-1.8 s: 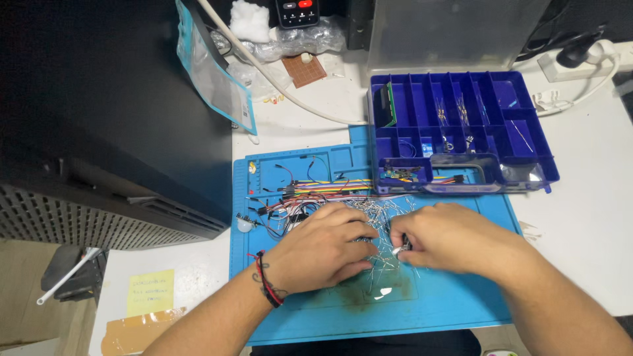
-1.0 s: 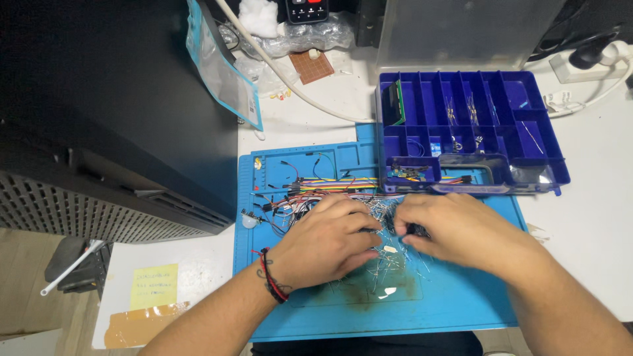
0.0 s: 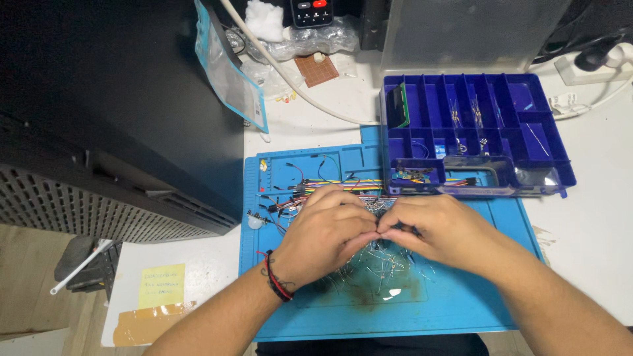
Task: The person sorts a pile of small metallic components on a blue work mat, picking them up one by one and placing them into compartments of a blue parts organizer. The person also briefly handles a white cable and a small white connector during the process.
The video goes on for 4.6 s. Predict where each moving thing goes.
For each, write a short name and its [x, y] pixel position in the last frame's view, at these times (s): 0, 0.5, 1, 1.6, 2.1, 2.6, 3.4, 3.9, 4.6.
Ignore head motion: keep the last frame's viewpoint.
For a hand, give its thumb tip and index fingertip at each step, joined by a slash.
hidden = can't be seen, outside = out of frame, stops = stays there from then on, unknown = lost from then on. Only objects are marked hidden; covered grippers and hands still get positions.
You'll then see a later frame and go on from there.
small black component with wire leads: hidden hidden hidden hidden hidden hidden [422, 231] [384, 225] [376, 221]
left hand: [377, 234]/[375, 229] [373, 229]/[375, 222] [373, 230]/[378, 222] [376, 229]/[377, 221] [374, 224]/[375, 220] [378, 233]/[381, 223] [379, 234]/[380, 226] [381, 239]/[385, 215] [370, 225]/[377, 212]
right hand: [387, 232]/[386, 232] [389, 230]/[379, 225] [384, 229]/[384, 227] [410, 191]/[413, 193] [491, 131]/[488, 117] [438, 251]/[450, 247] [428, 235]/[429, 230] [392, 239]/[396, 233] [386, 231]/[386, 221]

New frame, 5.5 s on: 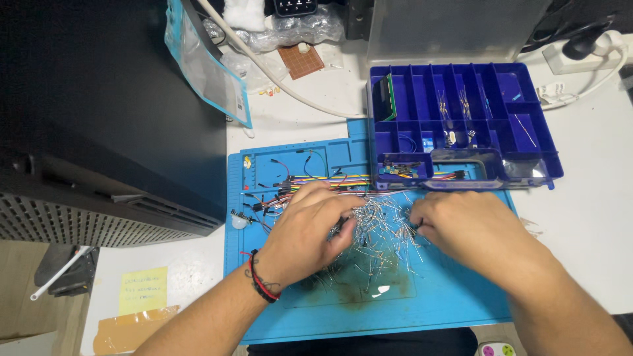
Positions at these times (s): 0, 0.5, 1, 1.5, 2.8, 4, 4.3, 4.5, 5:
small black component with wire leads: [352, 213] [364, 224] [372, 223] [364, 223] [361, 214] hidden hidden hidden hidden
small metal-legged component: [412, 226] [490, 128] hidden hidden hidden hidden hidden hidden hidden
left hand: [353, 220]/[361, 204] [365, 233]/[357, 230] [360, 225]/[366, 223] [357, 222]/[361, 219] [355, 216]/[356, 209] [254, 179]/[258, 173] [265, 186]/[266, 177] [266, 186]/[267, 178] [288, 182]/[281, 167]
right hand: [426, 231]/[421, 228] [497, 134]/[500, 129] [518, 112]/[518, 104] [372, 221]/[367, 220] [367, 211]/[364, 213] [342, 260]/[332, 231] [330, 277]/[308, 235] [331, 262]/[317, 239] [334, 244]/[336, 239]

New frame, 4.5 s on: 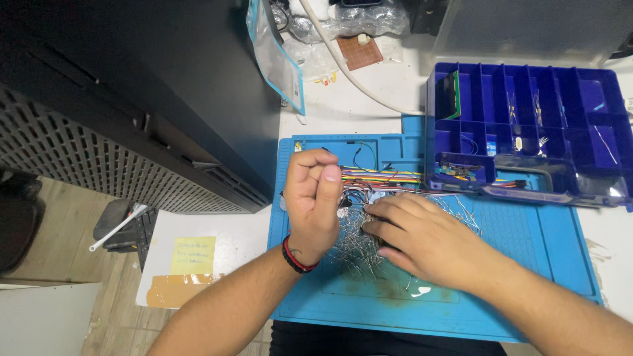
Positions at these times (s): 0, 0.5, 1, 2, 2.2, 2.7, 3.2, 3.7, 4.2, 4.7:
thin resistor with wire leads: hidden hidden [405, 211] [416, 210] [415, 213] [415, 218] [414, 215] [415, 218] [417, 215] [418, 210]
left hand: [332, 170]/[332, 163] [352, 170]/[346, 154] [404, 220]/[403, 203] [404, 206]/[409, 202] [407, 211]/[416, 206] [407, 216]/[419, 212] [406, 212]/[415, 207] [408, 212]/[415, 211] [407, 212]/[414, 210] [400, 204]/[406, 204]
right hand: [379, 254]/[367, 230] [385, 237]/[387, 232] [406, 216]/[408, 214] [413, 214]/[416, 208] [414, 214]/[417, 212] [415, 220]/[416, 221] [417, 216]/[419, 218] [419, 217]/[421, 219] [421, 218]/[424, 221] [425, 214]/[426, 217]

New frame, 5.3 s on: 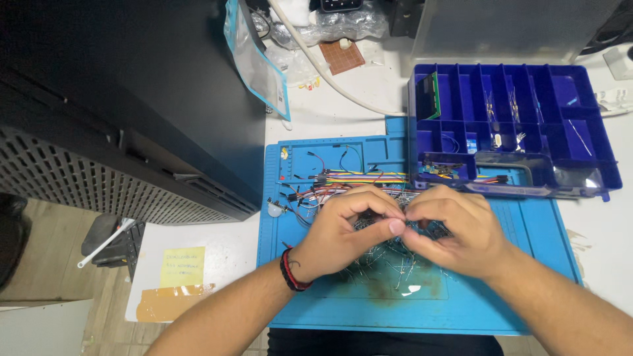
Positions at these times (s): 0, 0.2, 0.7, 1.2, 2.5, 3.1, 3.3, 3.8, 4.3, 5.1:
thin resistor with wire leads: [405, 222] [403, 225] [406, 225] [408, 232] [401, 223] [403, 219] [403, 216] [402, 212] [522, 91] hidden
left hand: [402, 227]/[401, 220] [403, 227]/[403, 221] [403, 227]/[408, 219] [404, 234]/[405, 231] [395, 223]/[405, 219] [401, 224]/[405, 219] [399, 223]/[400, 217] [396, 220]/[397, 205] [386, 208]/[389, 203] [366, 209]/[380, 206]
right hand: [394, 226]/[405, 216] [403, 223]/[407, 225] [407, 224]/[409, 225] [406, 234]/[415, 234] [406, 216]/[402, 221] [409, 216]/[402, 216] [407, 230]/[406, 190] [404, 222]/[410, 176] [507, 115]/[537, 55] [403, 225]/[401, 216]

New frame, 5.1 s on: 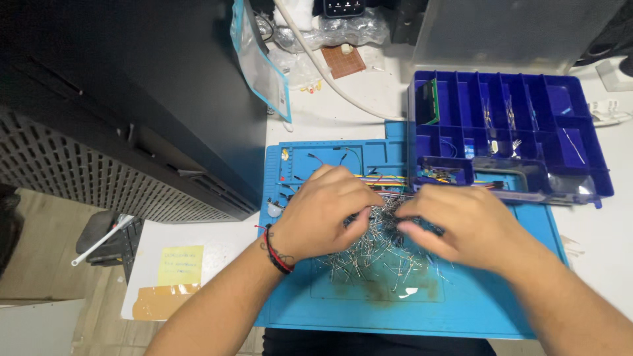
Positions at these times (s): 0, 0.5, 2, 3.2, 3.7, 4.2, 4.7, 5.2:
left hand: [367, 209]/[380, 205] [363, 215]/[358, 214] [390, 213]/[388, 207] [388, 215]/[386, 215] [393, 218]/[392, 217] [391, 215]/[400, 214] [390, 215]/[399, 214] [391, 216]/[390, 210]
right hand: [402, 226]/[401, 216] [386, 244]/[390, 228] [403, 213]/[401, 206] [403, 216]/[403, 214] stops

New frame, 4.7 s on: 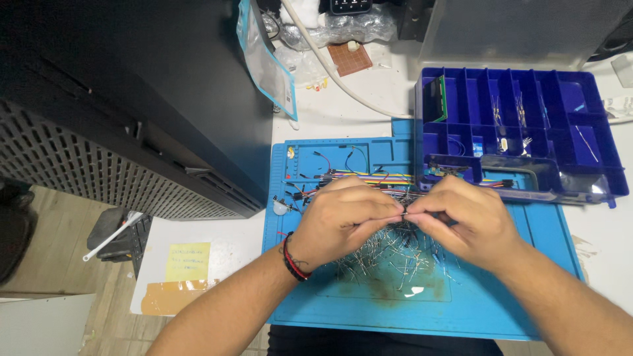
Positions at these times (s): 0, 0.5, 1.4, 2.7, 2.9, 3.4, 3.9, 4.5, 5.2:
small dark diode with wire leads: [405, 214] [403, 215] [402, 215] [404, 217] [404, 217] [405, 221] [406, 226] [403, 218] [405, 210]
right hand: [409, 210]/[407, 209] [411, 213]/[409, 211] [409, 215]/[412, 215] [410, 217]/[415, 214] [414, 216]/[416, 218] [405, 221]/[411, 220] [407, 225]/[410, 226] [408, 216]/[406, 216] [419, 207]/[413, 197]

